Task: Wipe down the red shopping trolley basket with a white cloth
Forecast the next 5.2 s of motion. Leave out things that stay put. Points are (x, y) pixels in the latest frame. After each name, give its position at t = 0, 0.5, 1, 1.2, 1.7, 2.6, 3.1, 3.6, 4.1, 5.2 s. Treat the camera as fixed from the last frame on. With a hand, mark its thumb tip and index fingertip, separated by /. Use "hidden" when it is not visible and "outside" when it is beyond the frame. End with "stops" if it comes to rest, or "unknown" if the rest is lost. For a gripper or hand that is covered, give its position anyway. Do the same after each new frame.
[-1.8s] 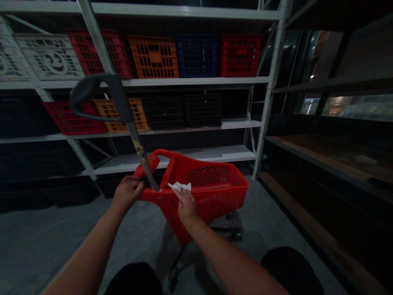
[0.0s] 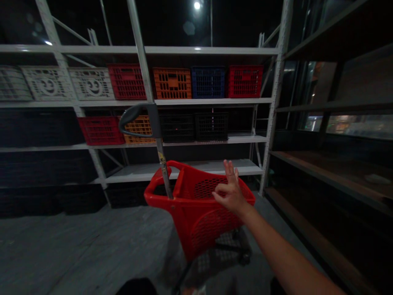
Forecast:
white cloth: hidden hidden hidden (196, 279) (210, 266) (208, 250) (236, 196) (192, 199) (204, 196) (184, 198)
right hand: (215, 191)/(217, 195) (210, 189)/(212, 191) (209, 226)/(210, 228) (205, 273)/(206, 261) (217, 258)/(218, 259) (214, 237)/(212, 223) (234, 201)/(235, 199) (195, 208)/(187, 197) (208, 207)/(200, 194) (184, 208)/(180, 195)

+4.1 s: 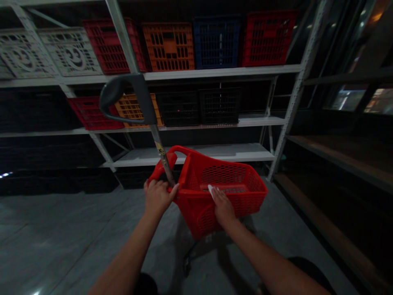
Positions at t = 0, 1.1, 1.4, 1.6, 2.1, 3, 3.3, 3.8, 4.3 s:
red shopping trolley: (208, 193) (204, 194) (196, 194) (193, 192) (182, 188) (181, 190) (181, 191) (181, 193) (185, 195)
white cloth: (212, 190) (190, 191) (227, 199) (246, 199) (218, 210) (225, 196) (219, 209) (225, 202) (227, 207)
left hand: (178, 185)/(170, 188) (164, 184)/(158, 186) (156, 183)/(151, 183) (152, 181)/(135, 174) (210, 201)/(209, 205) (203, 205)/(203, 210) (203, 206)/(204, 212) (197, 213)/(196, 220) (193, 219)/(191, 226)
right hand: (217, 202)/(207, 188) (190, 202)/(185, 189) (236, 213)/(226, 200) (254, 211)/(246, 197) (225, 223)/(215, 215) (231, 209)/(223, 199) (221, 229)/(214, 215) (227, 209)/(224, 198) (239, 213)/(228, 203)

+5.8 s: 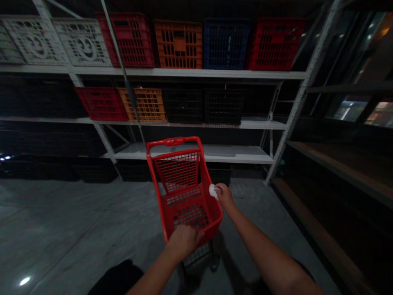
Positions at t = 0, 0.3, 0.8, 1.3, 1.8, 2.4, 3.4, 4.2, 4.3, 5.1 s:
white cloth: (213, 191) (221, 217) (214, 198) (206, 221) (206, 208) (201, 191) (199, 194) (218, 176) (199, 192) (253, 165)
left hand: (202, 231)/(194, 238) (196, 231)/(187, 239) (196, 235)/(187, 240) (190, 234)/(180, 238) (193, 220)/(192, 226) (181, 231)/(180, 240) (157, 234)/(158, 241) (170, 216)/(166, 219) (170, 216)/(167, 220) (156, 212)/(154, 217)
right hand: (216, 189)/(213, 188) (221, 216)/(220, 217) (216, 200)/(215, 201) (215, 227)/(211, 229) (212, 213)/(208, 213) (208, 195)/(203, 192) (208, 202)/(199, 192) (222, 184)/(215, 175) (205, 199)/(197, 190) (256, 170)/(250, 163)

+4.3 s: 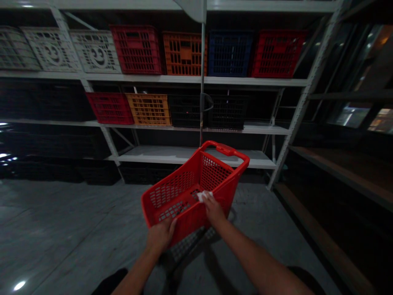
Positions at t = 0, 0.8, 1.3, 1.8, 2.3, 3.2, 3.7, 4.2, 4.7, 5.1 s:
red shopping trolley: (194, 195) (193, 198) (189, 193) (189, 195) (188, 195) (188, 200) (190, 199) (184, 200) (180, 196) (178, 192)
white cloth: (204, 196) (257, 169) (248, 171) (246, 178) (245, 178) (230, 181) (226, 181) (221, 181) (217, 180) (210, 185)
left hand: (175, 220)/(171, 224) (161, 215)/(159, 221) (207, 191)/(201, 197) (208, 192)/(200, 199) (205, 194)/(197, 201) (185, 202)/(180, 208) (198, 198)/(191, 204) (187, 203)/(181, 208) (177, 194)/(178, 195) (202, 196)/(203, 199)
right hand: (209, 203)/(201, 194) (261, 174)/(255, 167) (250, 182)/(249, 172) (232, 192)/(242, 182) (234, 191)/(242, 179) (231, 187)/(227, 189) (209, 192)/(217, 196) (227, 203)/(230, 200) (223, 189)/(217, 175) (214, 195)/(207, 192)

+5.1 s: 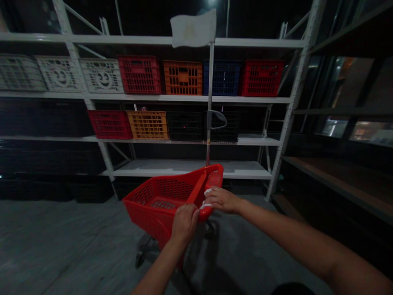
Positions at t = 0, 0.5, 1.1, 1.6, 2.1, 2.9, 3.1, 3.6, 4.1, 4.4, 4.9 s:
red shopping trolley: (175, 206) (176, 204) (176, 205) (176, 204) (183, 203) (182, 206) (181, 206) (177, 206) (176, 205) (176, 204) (180, 205)
white cloth: (207, 198) (208, 179) (209, 176) (203, 182) (209, 195) (217, 186) (213, 179) (213, 183) (212, 187) (208, 186) (210, 190)
left hand: (198, 209)/(200, 212) (190, 211)/(191, 215) (180, 215)/(185, 218) (173, 216)/(178, 220) (177, 213)/(181, 217) (168, 211)/(171, 219) (162, 210)/(163, 220) (180, 204)/(168, 209) (174, 205)/(161, 212) (175, 204)/(162, 211) (176, 203)/(164, 210)
right hand: (210, 208)/(204, 205) (210, 188)/(204, 184) (208, 174)/(209, 179) (203, 180)/(205, 184) (211, 211)/(207, 199) (208, 201)/(214, 190) (213, 187)/(211, 182) (197, 186)/(204, 191) (212, 187)/(216, 189) (210, 189)/(213, 189) (209, 186)/(209, 192)

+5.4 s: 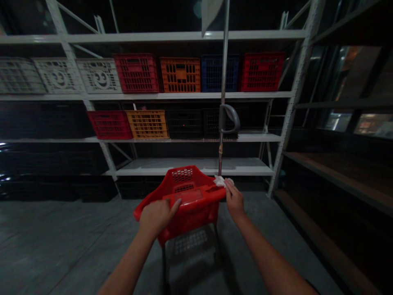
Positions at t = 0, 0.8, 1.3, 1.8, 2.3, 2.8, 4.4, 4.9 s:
red shopping trolley: (184, 202) (183, 201) (182, 200) (178, 205) (175, 205) (175, 208) (198, 207) (191, 207)
white cloth: (221, 181) (220, 181) (224, 187) (204, 194) (198, 154) (197, 155) (210, 205) (191, 189)
left hand: (179, 201)/(167, 207) (173, 201)/(163, 207) (161, 194)/(157, 187) (198, 211)/(191, 216) (195, 211)/(187, 216) (193, 217)/(184, 222) (184, 211)/(175, 218) (176, 212)/(164, 220)
right hand: (228, 188)/(223, 181) (224, 179)/(223, 185) (227, 182)/(227, 185) (203, 199)/(202, 191) (197, 154)/(199, 154) (195, 152)/(197, 152) (214, 211)/(208, 199) (198, 194)/(189, 183)

